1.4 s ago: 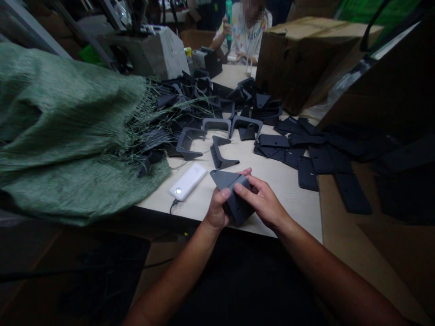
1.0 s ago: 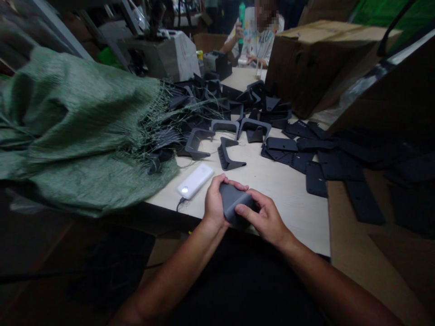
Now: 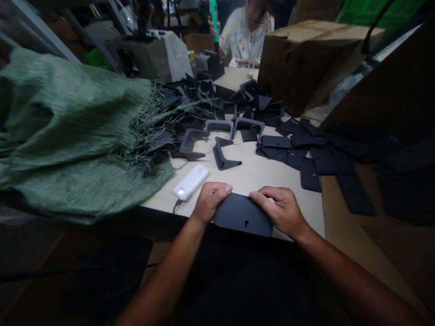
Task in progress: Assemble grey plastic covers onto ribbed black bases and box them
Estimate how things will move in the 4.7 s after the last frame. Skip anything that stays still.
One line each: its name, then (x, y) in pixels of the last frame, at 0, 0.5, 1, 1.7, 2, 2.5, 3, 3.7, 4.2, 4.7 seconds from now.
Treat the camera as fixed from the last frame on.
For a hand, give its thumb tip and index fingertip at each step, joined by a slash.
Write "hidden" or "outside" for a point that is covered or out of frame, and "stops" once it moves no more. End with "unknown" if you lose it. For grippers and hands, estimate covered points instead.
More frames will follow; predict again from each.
grey cover and black base assembly: (243, 215) (244, 216) (228, 185) (228, 208) (236, 206) (236, 205) (235, 202) (234, 202) (247, 206) (242, 203)
left hand: (231, 185)/(220, 203) (235, 197)/(222, 212) (213, 182)/(216, 191) (229, 182)/(240, 190) (233, 187)/(238, 189) (230, 185)/(238, 188) (230, 185)/(238, 186) (226, 177)/(231, 178) (229, 179)/(236, 183) (227, 181)/(234, 183)
right hand: (250, 193)/(253, 206) (241, 193)/(253, 207) (262, 173)/(260, 178) (234, 229)/(238, 228) (240, 211)/(232, 211) (228, 224)/(233, 213) (240, 214)/(233, 213) (250, 208)/(242, 204) (256, 197)/(252, 204) (239, 217)/(241, 202)

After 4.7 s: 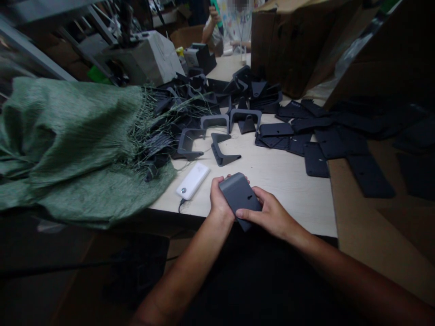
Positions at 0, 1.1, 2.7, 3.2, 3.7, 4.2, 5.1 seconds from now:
grey cover and black base assembly: (241, 198) (262, 200) (267, 224) (236, 239) (194, 273) (164, 286) hidden
left hand: (225, 177)/(231, 178) (250, 187)/(241, 203) (244, 204)/(258, 201) (242, 259)/(239, 245) (173, 284)/(182, 271) (139, 312)/(149, 297) (186, 269)/(196, 257)
right hand: (236, 213)/(240, 198) (283, 176)/(277, 174) (272, 219)/(254, 212) (224, 214)/(223, 215) (234, 187)/(234, 189) (234, 192)/(235, 190) (232, 192)/(234, 190)

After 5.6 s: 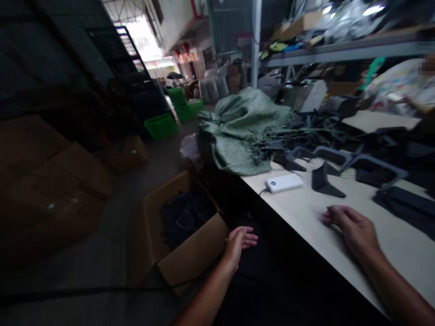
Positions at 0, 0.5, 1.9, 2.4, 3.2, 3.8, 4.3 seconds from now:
ribbed black base: (325, 181) (325, 181) (333, 219) (297, 232) (286, 241) (294, 242) (295, 234)
grey plastic cover: outside outside outside outside outside (386, 244) (308, 232)
left hand: (246, 228)/(252, 231) (266, 231)/(269, 232) (300, 216)/(313, 227) (315, 220)/(320, 226) (302, 231)/(309, 240) (278, 203)/(311, 220) (287, 204)/(306, 214)
right hand: (329, 207)/(328, 209) (339, 205)/(330, 210) (357, 240)/(346, 238) outside outside (377, 257)/(384, 241) (304, 250)/(310, 228)

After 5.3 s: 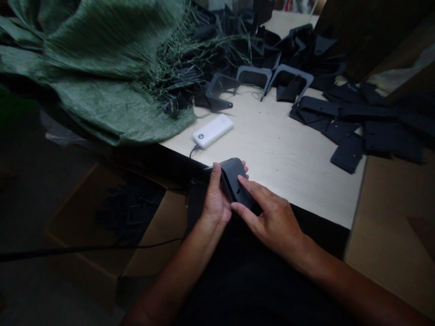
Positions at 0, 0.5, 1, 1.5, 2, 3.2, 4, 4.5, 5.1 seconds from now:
ribbed black base: (233, 187) (233, 186) (236, 187) (229, 194) (238, 194) (251, 202) (231, 189) (232, 190) (227, 189)
grey plastic cover: (239, 185) (240, 184) (244, 190) (235, 199) (240, 194) (255, 200) (232, 196) (236, 192) (228, 192)
left hand: (214, 162)/(237, 163) (214, 162)/(237, 162) (224, 169)/(248, 162) (219, 161)/(221, 165) (236, 166)/(237, 170) (236, 185)/(229, 195) (211, 159)/(231, 171) (227, 171)/(234, 171) (220, 172)/(228, 172)
right hand: (237, 204)/(239, 177) (234, 210)/(238, 178) (241, 174)/(243, 172) (231, 203)/(235, 197) (236, 206)/(241, 201) (245, 172)/(258, 194) (237, 210)/(236, 207) (234, 199)/(229, 190) (219, 213)/(224, 178)

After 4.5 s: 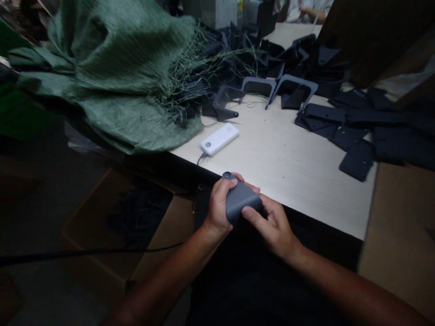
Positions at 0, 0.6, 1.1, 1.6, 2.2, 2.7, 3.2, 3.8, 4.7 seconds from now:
ribbed black base: (240, 198) (235, 197) (233, 210) (240, 203) (242, 210) (240, 223) (263, 239) (246, 219) (212, 229)
grey plastic cover: (244, 203) (239, 203) (235, 213) (243, 208) (246, 215) (240, 226) (264, 237) (247, 217) (215, 232)
left hand: (234, 180)/(241, 180) (228, 181)/(236, 181) (227, 182)/(233, 183) (233, 184)/(240, 185) (237, 190)/(244, 191) (229, 190)/(236, 190) (236, 200)/(244, 207) (221, 225)/(223, 218) (200, 206)/(213, 202)
right hand: (241, 208)/(237, 199) (227, 222)/(231, 187) (247, 217)/(239, 215) (248, 220)/(240, 215) (245, 231)/(235, 206) (260, 230)/(246, 226) (270, 222)/(271, 233) (277, 227)/(264, 228) (216, 247)/(217, 237)

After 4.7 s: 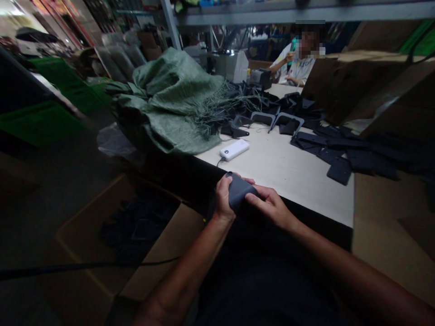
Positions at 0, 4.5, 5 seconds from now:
right hand: (246, 195)/(241, 201) (293, 129)/(288, 123) (283, 133)/(284, 124)

